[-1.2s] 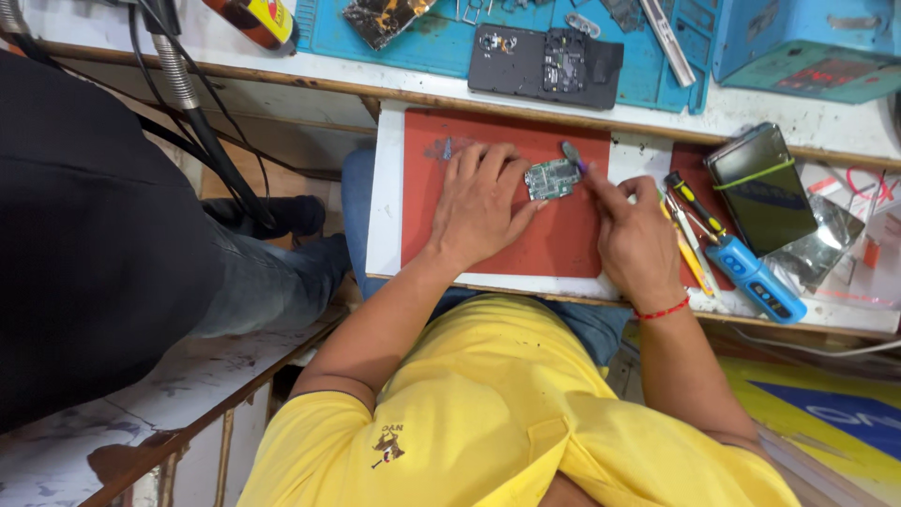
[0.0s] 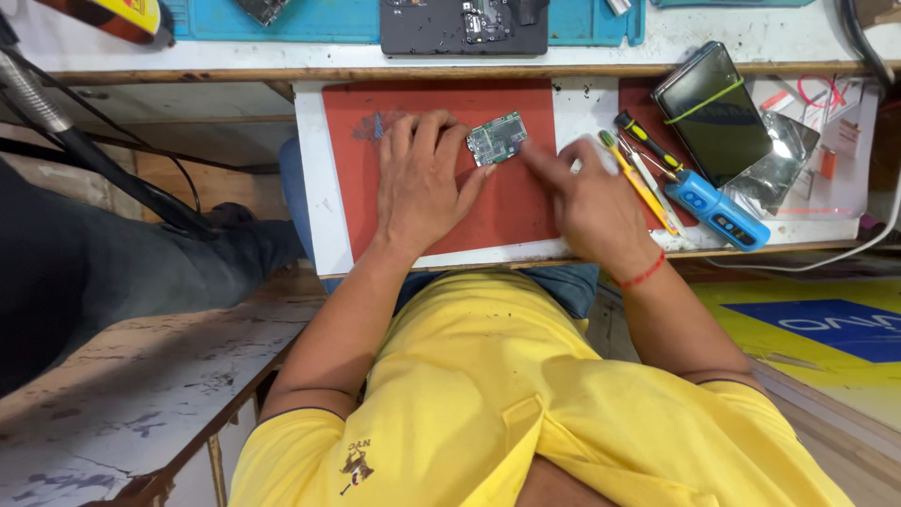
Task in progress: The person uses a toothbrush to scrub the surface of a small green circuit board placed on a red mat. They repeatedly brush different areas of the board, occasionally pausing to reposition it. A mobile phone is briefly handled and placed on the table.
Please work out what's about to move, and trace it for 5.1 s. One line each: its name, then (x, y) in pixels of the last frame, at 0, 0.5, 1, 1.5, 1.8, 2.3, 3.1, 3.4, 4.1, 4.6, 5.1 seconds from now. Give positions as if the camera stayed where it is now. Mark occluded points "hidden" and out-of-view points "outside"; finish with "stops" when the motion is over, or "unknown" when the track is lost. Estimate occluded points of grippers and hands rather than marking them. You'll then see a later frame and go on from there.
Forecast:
purple toothbrush: (524, 148) (504, 163) (501, 171) (510, 154) (520, 160) (508, 163) (510, 132) (495, 161) (502, 165) (519, 139) (506, 151)

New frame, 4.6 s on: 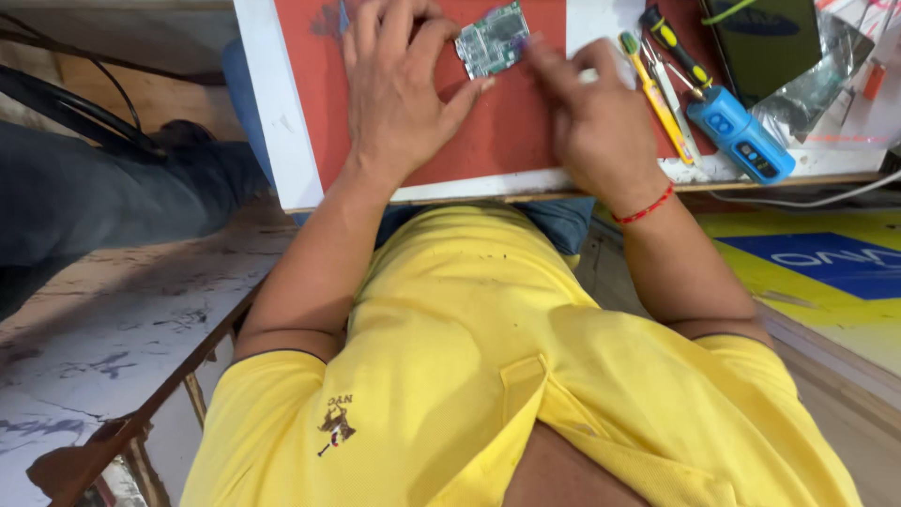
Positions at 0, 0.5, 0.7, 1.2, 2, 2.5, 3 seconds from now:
purple toothbrush: (527, 45) (510, 60) (529, 36) (529, 50) (502, 78) (526, 75) (526, 68)

